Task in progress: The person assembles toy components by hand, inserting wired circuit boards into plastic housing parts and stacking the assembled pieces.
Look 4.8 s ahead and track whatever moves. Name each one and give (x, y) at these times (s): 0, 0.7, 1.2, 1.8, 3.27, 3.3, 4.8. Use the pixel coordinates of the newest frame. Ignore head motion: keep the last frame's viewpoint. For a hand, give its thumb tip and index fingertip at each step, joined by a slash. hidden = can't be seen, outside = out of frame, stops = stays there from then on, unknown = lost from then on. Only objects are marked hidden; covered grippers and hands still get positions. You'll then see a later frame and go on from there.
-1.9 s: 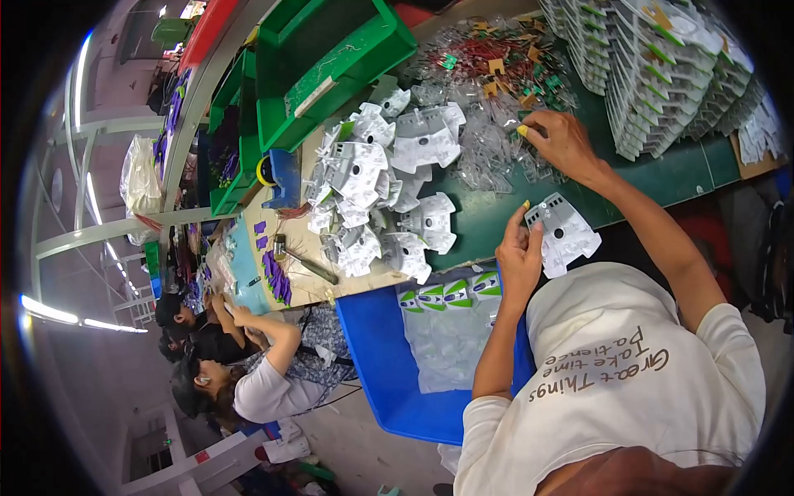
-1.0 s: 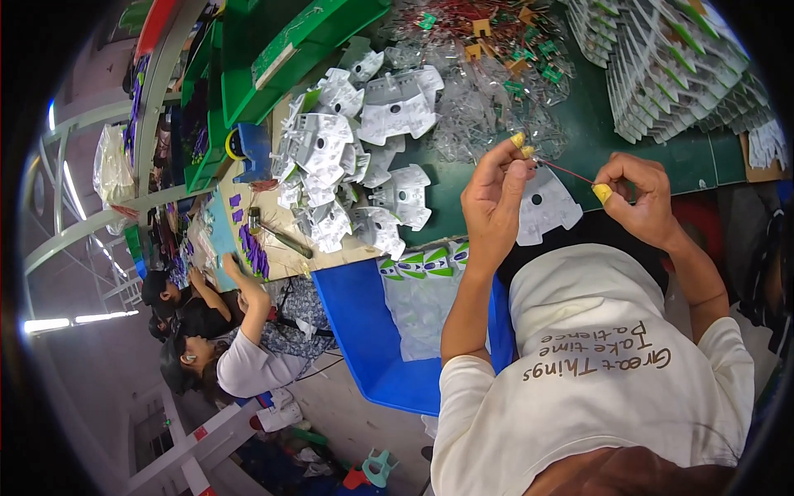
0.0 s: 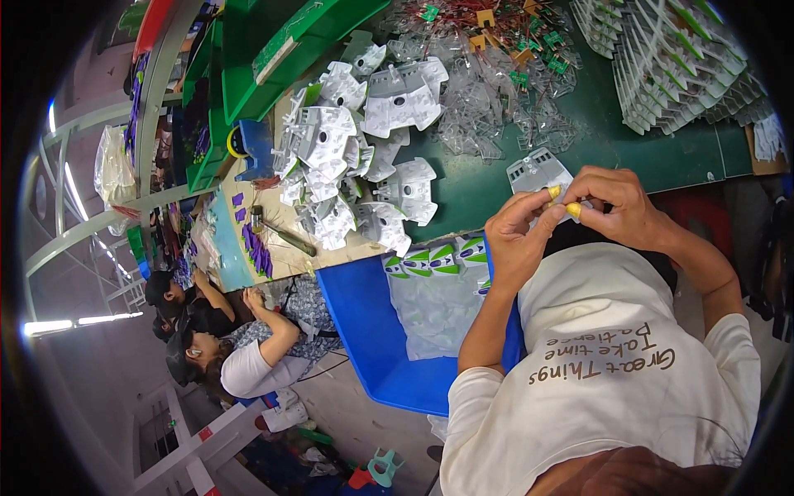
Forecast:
white plastic toy housing: (541, 181) (542, 195) (548, 200) (551, 199) (554, 204) (562, 204) hidden
orange circuit board with red wires: (563, 202) (555, 193) (546, 186) (550, 183) (559, 228) (570, 230) hidden
clear plastic insert: hidden (486, 150) (533, 171) (538, 169) (538, 183) (545, 181) hidden
left hand: (560, 212)/(552, 191) (493, 151)/(474, 143) (519, 207)/(527, 186) (540, 203)/(539, 186) (515, 187)/(512, 160) (511, 186)/(506, 161) (522, 179)/(519, 170)
right hand: (577, 209)/(573, 202) (568, 193)/(565, 185) (573, 194)/(557, 184) (568, 182)/(566, 173) (593, 207)/(590, 193) (598, 207)/(595, 193) (558, 118)/(546, 111)

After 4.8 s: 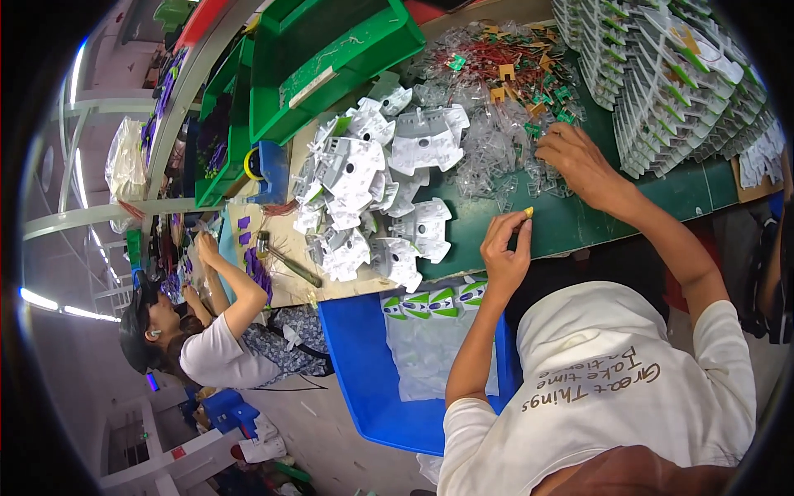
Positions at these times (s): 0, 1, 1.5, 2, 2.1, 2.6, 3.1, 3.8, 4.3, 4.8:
white plastic toy housing: (428, 139) (428, 139) (428, 139) (436, 139) (434, 140) (553, 238) (556, 245) stops
green circuit board with red wires: (535, 130) (563, 212) (557, 201) (569, 204) (578, 196) (571, 235) (621, 208) (620, 205) (612, 198) (612, 205)
clear plastic insert: hidden hidden hidden hidden hidden hidden (529, 178) (503, 233) (548, 218) (546, 218)
left hand: (525, 222)/(523, 213) (557, 221)/(548, 207) (550, 213)/(548, 191) (432, 168)/(426, 152) (443, 179)/(439, 162) (557, 274)/(555, 257) (533, 191)/(526, 177) (509, 244)/(502, 226) (541, 252)/(547, 232) (546, 244)/(543, 222)
right hand: (560, 166)/(550, 159) (579, 222)/(573, 210) (561, 213)/(556, 208) (571, 223)/(572, 220) (581, 209)/(581, 205) (573, 245)/(573, 234) (576, 246)/(564, 237) (578, 244)/(564, 233) (577, 240)/(564, 231) (581, 247)/(576, 228)

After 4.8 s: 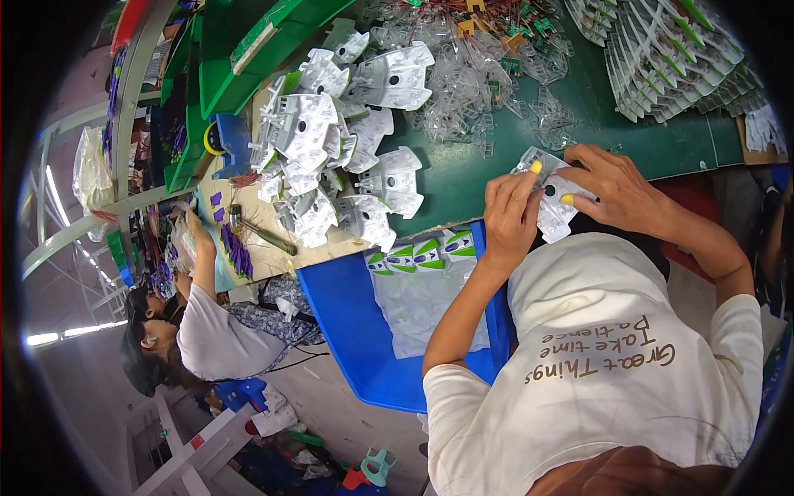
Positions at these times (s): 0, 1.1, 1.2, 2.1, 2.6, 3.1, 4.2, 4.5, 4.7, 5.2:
white plastic toy housing: (551, 192) (554, 192) (552, 193) (577, 192) hidden hidden hidden hidden hidden hidden
green circuit board with red wires: (613, 151) (584, 189) (597, 229) (571, 211) hidden hidden hidden hidden hidden hidden
orange circuit board with red wires: hidden hidden hidden hidden hidden hidden (522, 112) (546, 140) (559, 165) (553, 181)
clear plastic insert: (536, 164) (540, 160) (538, 161) (562, 161) hidden hidden hidden hidden hidden hidden
left hand: (537, 192)/(533, 168) (540, 193)/(546, 148) (537, 192)/(543, 146) (537, 206)/(537, 169) outside outside outside (476, 218)/(440, 187) (525, 183)/(517, 158) (542, 187)/(532, 174)
right hand: (578, 196)/(571, 175) (585, 197)/(580, 189) (590, 211)/(577, 200) (616, 198)/(615, 182) unknown

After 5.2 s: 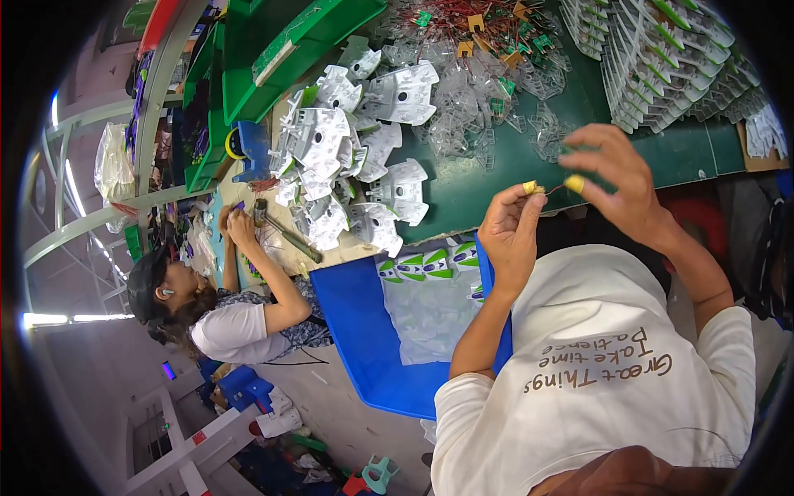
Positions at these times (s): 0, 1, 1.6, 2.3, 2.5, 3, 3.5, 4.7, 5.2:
white plastic toy housing: (320, 139) (320, 139) (410, 144) (543, 206) (541, 206) (545, 206) (547, 206) (547, 206) (551, 211)
orange circuit board with red wires: (548, 191) (533, 162) (584, 154) (581, 179) (581, 180) (580, 177) (551, 187) (558, 209) (561, 215)
clear plastic insert: hidden hidden hidden (485, 145) (484, 144) (489, 176) (534, 176) (532, 179) (540, 185)
left hand: (538, 197)/(529, 184) (470, 166)/(452, 139) (425, 183)/(417, 173) (510, 186)/(498, 175) (493, 157)/(481, 145) (487, 207)/(493, 182) (529, 214)/(534, 192) (535, 208)/(538, 167) (525, 204)/(519, 176)
right hand: (579, 178)/(576, 164) (542, 167)/(540, 163) (590, 161)/(588, 156) (567, 207)/(553, 195) (570, 205)/(553, 194) (573, 202)/(550, 192) (564, 199)/(556, 190) (579, 230)/(565, 220) (589, 210)/(583, 194)

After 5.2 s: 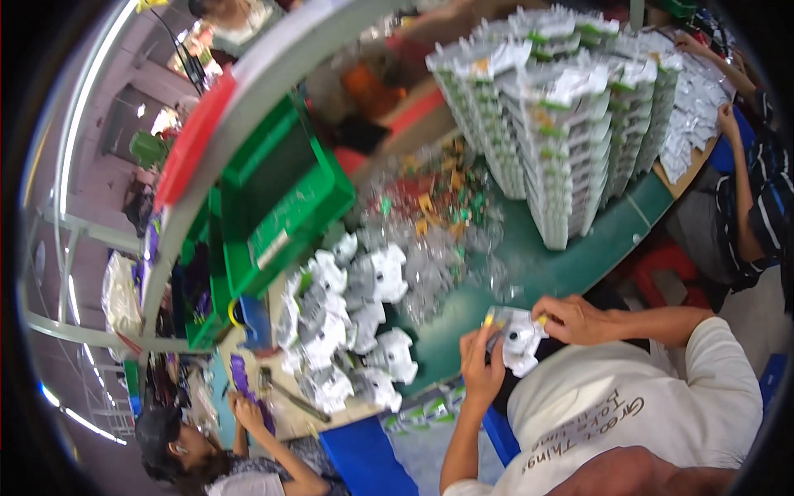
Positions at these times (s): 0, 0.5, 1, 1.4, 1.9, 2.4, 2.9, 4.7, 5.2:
white plastic toy housing: (516, 339) (637, 52) (623, 46) hidden hidden hidden hidden hidden hidden
white plastic toy housing: (377, 275) (377, 275) (377, 275) (377, 275) (377, 275) (377, 275) (377, 275) (501, 336) (503, 335)
orange circuit board with red wires: (526, 337) (646, 69) hidden hidden hidden hidden hidden hidden hidden
orange circuit board with red wires: hidden hidden hidden (453, 227) (428, 222) (500, 301) (496, 306) (515, 315) (512, 315)
clear plastic insert: (501, 321) (601, 35) hidden hidden hidden hidden hidden hidden hidden
left hand: (495, 340)/(483, 320) (477, 320)/(464, 306) (486, 321)/(475, 307) (488, 322)/(479, 311) (486, 321)/(480, 313) (481, 309)/(470, 295) (492, 313)/(479, 305) (441, 329)/(437, 319) (446, 345)/(432, 328)
right hand: (548, 323)/(539, 313) (684, 62)/(670, 53) (666, 56)/(656, 36) (471, 258)/(468, 251) (441, 240)/(440, 237) (522, 299)/(515, 297) (509, 308)/(501, 300) (523, 325)/(506, 323) (524, 321)/(507, 321)

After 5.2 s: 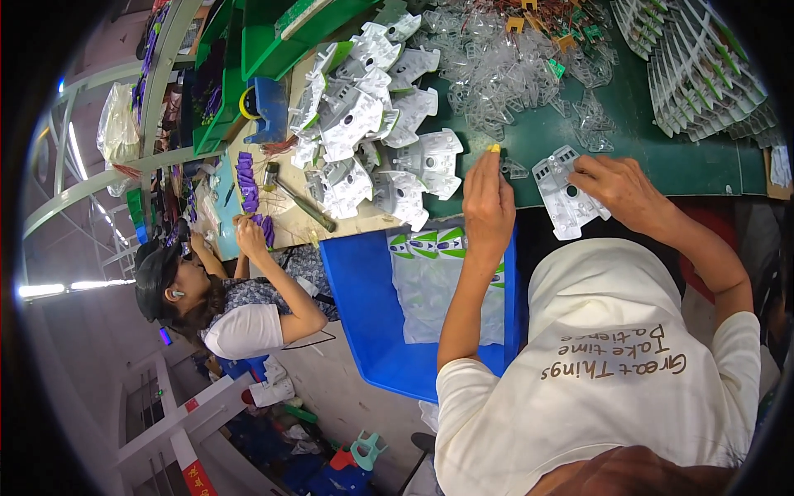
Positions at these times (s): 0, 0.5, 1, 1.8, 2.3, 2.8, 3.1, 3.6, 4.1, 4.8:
white plastic toy housing: (571, 192) (571, 194) (574, 194) (574, 193) (577, 196) (575, 195) (690, 190) hidden hidden hidden
orange circuit board with red wires: (588, 175) (581, 175) (575, 177) (584, 185) (568, 207) (563, 208) (671, 206) hidden hidden hidden
clear plastic insert: (511, 167) (507, 171) (562, 163) (566, 164) (566, 165) (575, 168) (692, 154) hidden hidden hidden
left hand: (502, 175)/(494, 147) (513, 176)/(503, 169) (553, 201)/(560, 177) (560, 190)/(561, 149) (559, 195)/(567, 152) (552, 181)/(559, 149) (534, 163)/(527, 145) (561, 162)/(561, 147) (572, 166)/(575, 151) (572, 169)/(575, 156)
right hand: (597, 190)/(581, 179) (594, 187)/(580, 179) (591, 185)/(583, 175) (597, 201)/(593, 183) (605, 222)/(593, 212) (611, 203)/(611, 186) (744, 223)/(748, 209) unknown

